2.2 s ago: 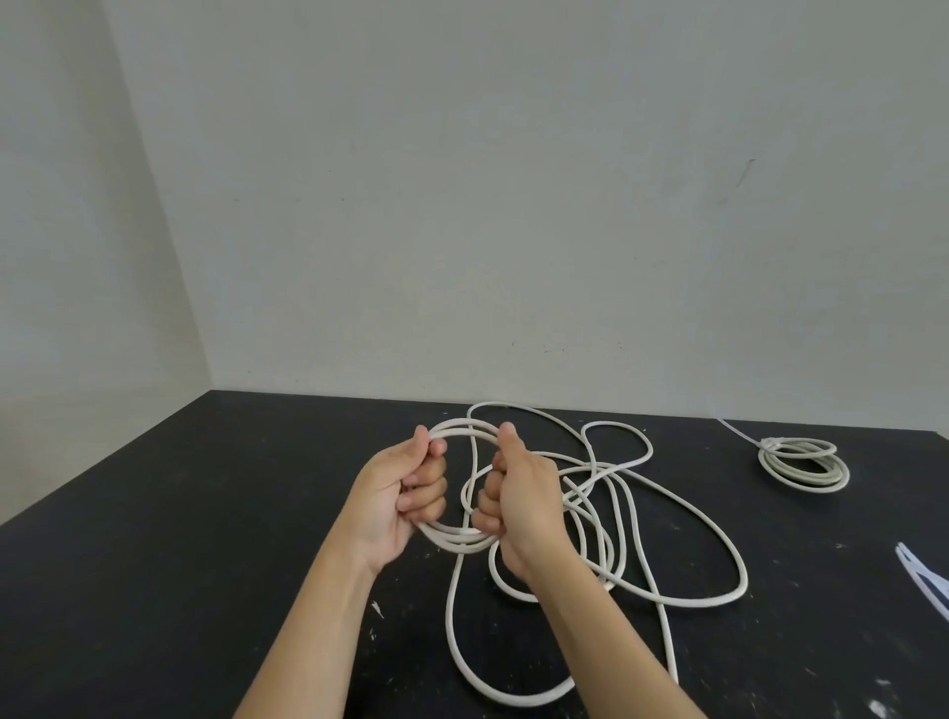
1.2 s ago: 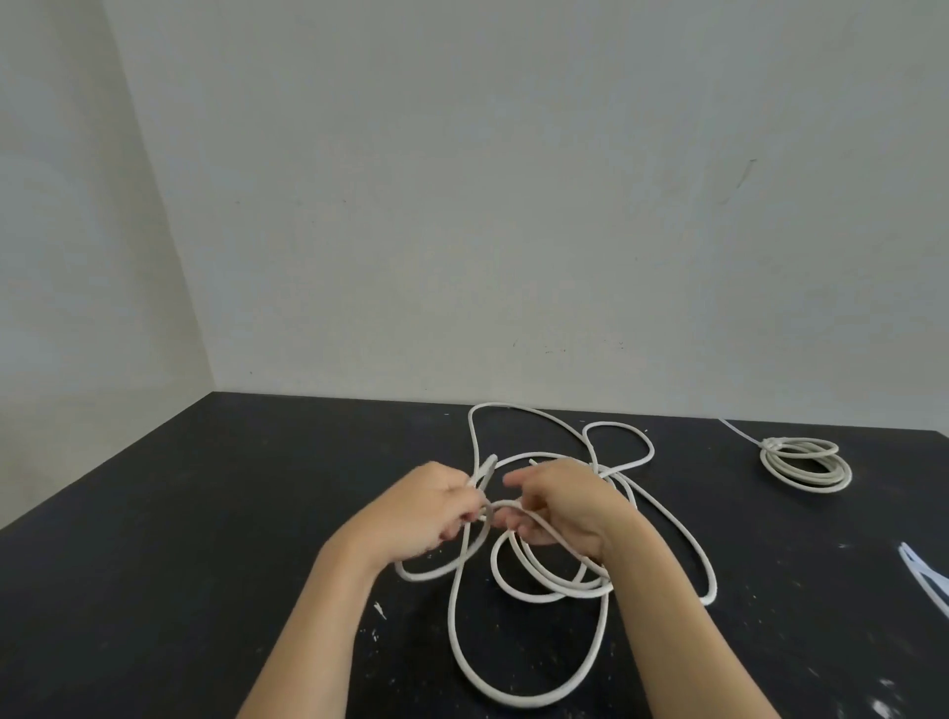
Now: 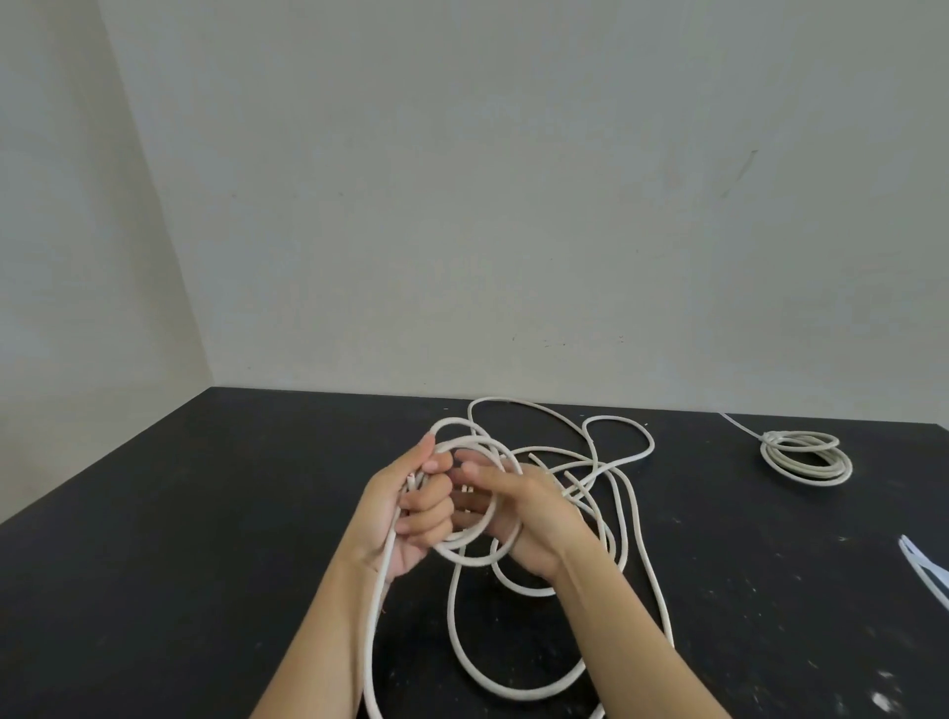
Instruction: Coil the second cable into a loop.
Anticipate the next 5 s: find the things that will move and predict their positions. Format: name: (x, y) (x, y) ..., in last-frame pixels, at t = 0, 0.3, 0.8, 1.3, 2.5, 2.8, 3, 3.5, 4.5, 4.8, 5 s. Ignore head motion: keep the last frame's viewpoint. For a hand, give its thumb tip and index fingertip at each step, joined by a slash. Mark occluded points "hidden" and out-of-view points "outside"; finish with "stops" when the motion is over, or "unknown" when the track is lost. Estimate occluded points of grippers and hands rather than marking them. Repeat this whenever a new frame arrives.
white cable: (463, 497) (459, 503) (470, 509) (490, 503) (426, 477) (477, 515) (475, 519) (478, 526) (540, 460) (524, 462) (476, 496)
left hand: (441, 433)/(432, 472) (431, 437)/(435, 484) (437, 422)/(454, 476) (480, 454)/(490, 473) (398, 418)/(414, 446) (443, 433)/(443, 488) (430, 453)/(442, 494) (456, 460)/(463, 495) (457, 431)/(524, 519) (431, 447)/(435, 441) (420, 466)/(435, 469)
right hand: (456, 472)/(448, 463) (475, 436)/(484, 471) (472, 442)/(471, 442) (529, 429)/(527, 476) (405, 507)/(419, 511) (477, 431)/(464, 473) (498, 453)/(495, 484) (507, 443)/(499, 485) (602, 394)/(610, 453) (577, 403)/(596, 452) (516, 413)/(543, 458)

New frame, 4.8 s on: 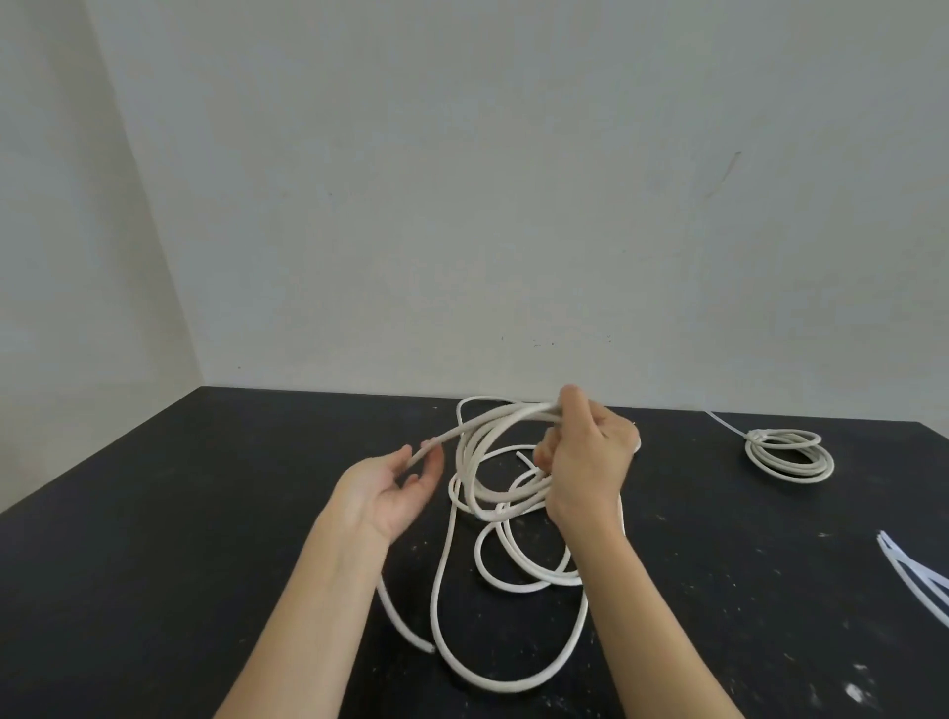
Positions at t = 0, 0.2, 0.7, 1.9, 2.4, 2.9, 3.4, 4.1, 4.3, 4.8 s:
white cable: (507, 460) (458, 493) (449, 534) (441, 553) (486, 484) (540, 440) (520, 449) (434, 459) (409, 451) (417, 460)
left hand: (415, 445)/(421, 439) (405, 464)/(419, 466) (442, 499)/(443, 528) (437, 554)/(472, 584) (422, 475)/(436, 476) (477, 463)/(492, 467) (509, 452)/(521, 487) (408, 416)/(396, 443) (370, 404)/(365, 437) (384, 413)/(375, 445)
right hand: (559, 401)/(575, 449) (497, 411)/(522, 454) (458, 453)/(485, 489) (446, 448)/(467, 501) (556, 426)/(543, 467) (588, 447)/(585, 450) (584, 431)/(548, 457) (479, 423)/(458, 489) (408, 493)/(438, 501) (473, 467)/(462, 456)

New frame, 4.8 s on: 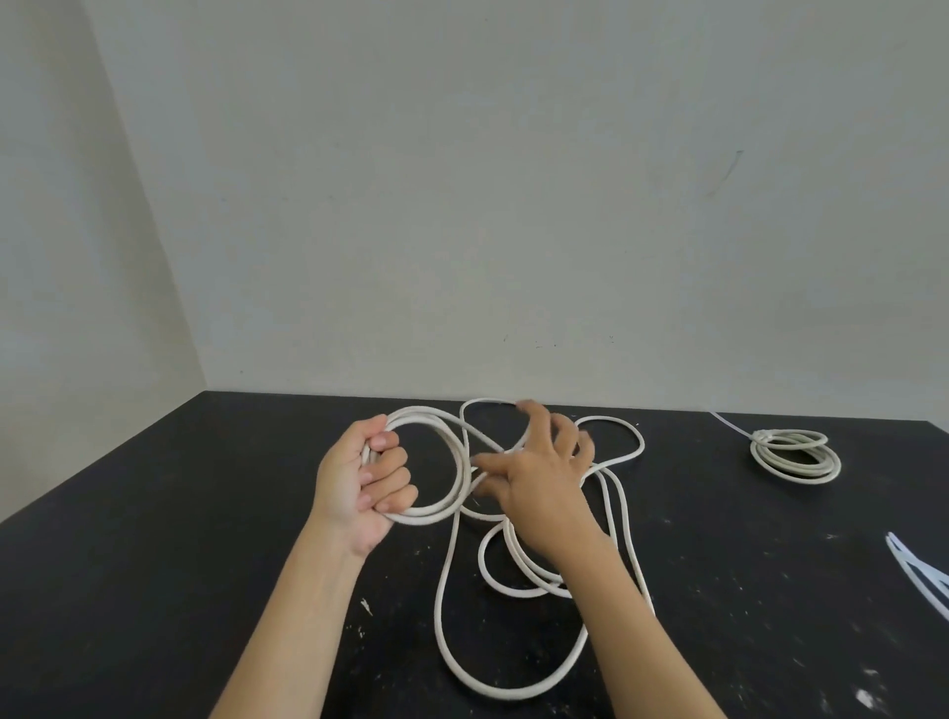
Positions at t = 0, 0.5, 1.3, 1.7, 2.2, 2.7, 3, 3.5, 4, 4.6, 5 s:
white cable: (420, 464) (443, 474) (440, 506) (468, 520) (486, 531) (481, 528) (493, 553) (485, 552) (473, 511) (485, 537) (484, 535)
left hand: (386, 418)/(377, 450) (409, 429)/(395, 461) (427, 458)/(399, 484) (436, 475)/(467, 491) (473, 457)/(454, 498) (463, 468)/(439, 501) (499, 480)/(463, 511) (488, 469)/(464, 507) (446, 453)/(434, 495) (468, 439)/(495, 484) (477, 452)/(460, 500)
right hand: (476, 471)/(465, 460) (498, 425)/(531, 388) (448, 471)/(446, 475) (474, 438)/(492, 483) (501, 454)/(480, 476) (518, 422)/(495, 437) (491, 427)/(486, 421) (459, 436)/(437, 438) (481, 423)/(491, 494) (483, 453)/(506, 497) (500, 456)/(486, 502)

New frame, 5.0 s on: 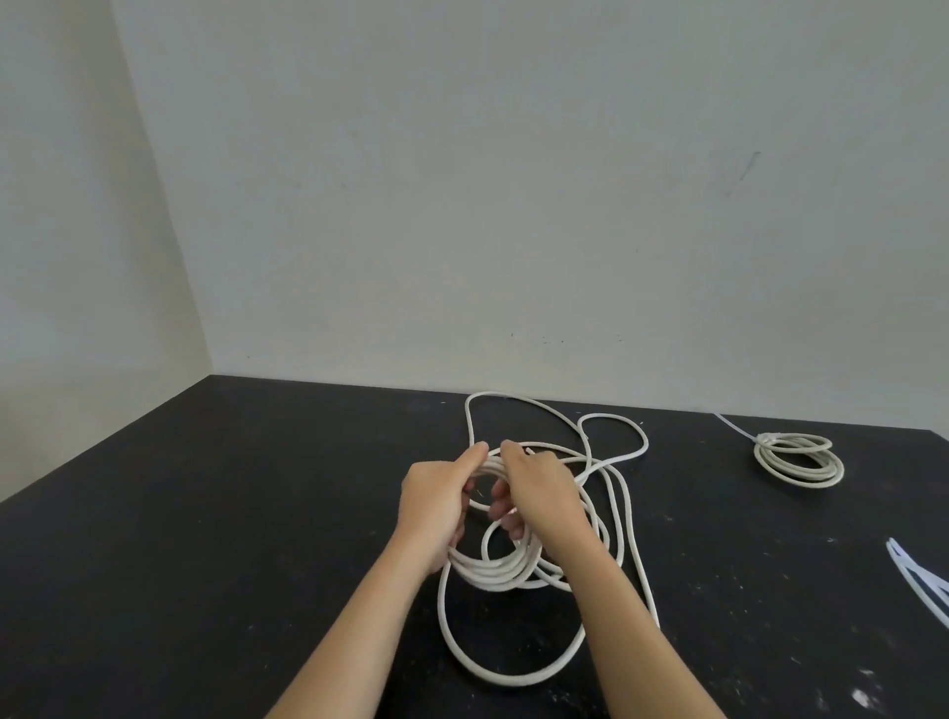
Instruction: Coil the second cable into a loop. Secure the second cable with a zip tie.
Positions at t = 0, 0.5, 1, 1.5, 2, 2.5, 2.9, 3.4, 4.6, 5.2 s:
white cable: (489, 525) (549, 523) (585, 592) (600, 625) (578, 597) (432, 534) (488, 557) (484, 566) (493, 574) (483, 567)
white zip tie: (921, 569) (921, 569) (921, 569) outside (782, 568) (492, 575) (447, 525) (442, 504) (510, 503) (513, 517)
left hand: (485, 444)/(467, 490) (515, 443)/(537, 506) (547, 512)/(543, 566) (561, 533)/(559, 595) (545, 510)/(549, 570) (399, 481)/(412, 514) (468, 483)/(487, 536) (454, 488)/(478, 511) (484, 484)/(496, 472) (481, 486)/(499, 485)
right hand: (507, 448)/(492, 493) (617, 450)/(572, 456) (881, 584)/(902, 568) outside (782, 519)/(769, 492) (535, 512)/(552, 529) (510, 512)/(496, 526) (490, 521)/(477, 516) (513, 481)/(512, 466) (512, 487)/(509, 469)

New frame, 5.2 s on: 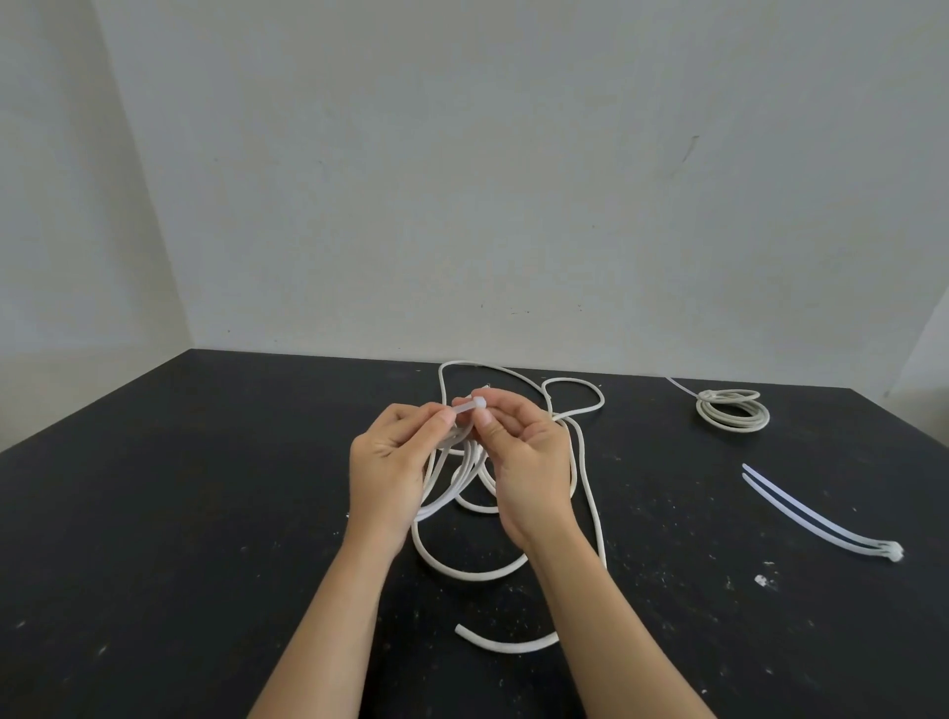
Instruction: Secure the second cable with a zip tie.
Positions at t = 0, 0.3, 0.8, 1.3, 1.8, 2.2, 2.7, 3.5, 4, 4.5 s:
white cable: (448, 474) (446, 480) (444, 485) (455, 493) (456, 496) (468, 503) (472, 508) (496, 504) (466, 497) (496, 476)
white zip tie: (466, 406) (462, 414) (465, 428) (486, 442) (484, 440) (495, 449) (503, 450) (522, 448) (430, 404) (477, 400)
left hand: (446, 410)/(461, 406) (446, 415)/(458, 414) (467, 427)/(465, 419) (487, 448)/(484, 448) (479, 442)/(489, 438) (485, 453)/(487, 458) (479, 440)/(484, 446) (504, 443)/(520, 470) (436, 431)/(440, 446) (468, 430)/(486, 445)
right hand: (473, 412)/(470, 394) (458, 421)/(453, 403) (466, 434)/(459, 445) (490, 454)/(484, 465) (483, 442)/(477, 452) (491, 453)/(503, 471) (494, 440)/(505, 474) (530, 402)/(559, 414) (457, 425)/(463, 450) (512, 411)/(505, 450)

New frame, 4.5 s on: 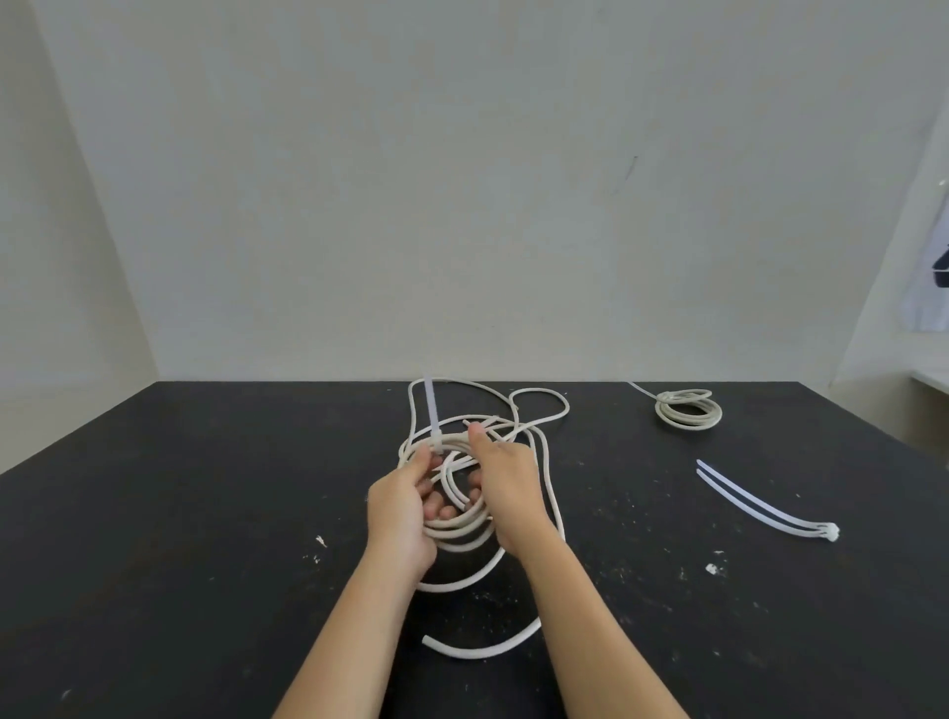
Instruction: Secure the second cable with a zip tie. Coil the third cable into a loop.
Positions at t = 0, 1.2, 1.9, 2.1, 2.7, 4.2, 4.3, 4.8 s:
white cable: (454, 488) (686, 400) stops
white zip tie: (433, 417) (678, 366) stops
tangled white cable: (482, 452) (482, 452) (482, 452) (479, 477) (409, 444) (378, 435) stops
left hand: (429, 445)/(447, 459) (652, 382)/(646, 393) (500, 420)/(497, 420) (455, 471)/(447, 449) (310, 409)/(295, 422) (290, 479)/(306, 474) (268, 469)/(278, 466) (308, 401)/(329, 408)
right hand: (471, 424)/(466, 463) (718, 393)/(723, 401) (532, 433)/(547, 447) (542, 451)/(546, 455) (610, 406)/(602, 390) (574, 351)/(565, 343) (612, 351)/(605, 344) (433, 436)/(455, 355)

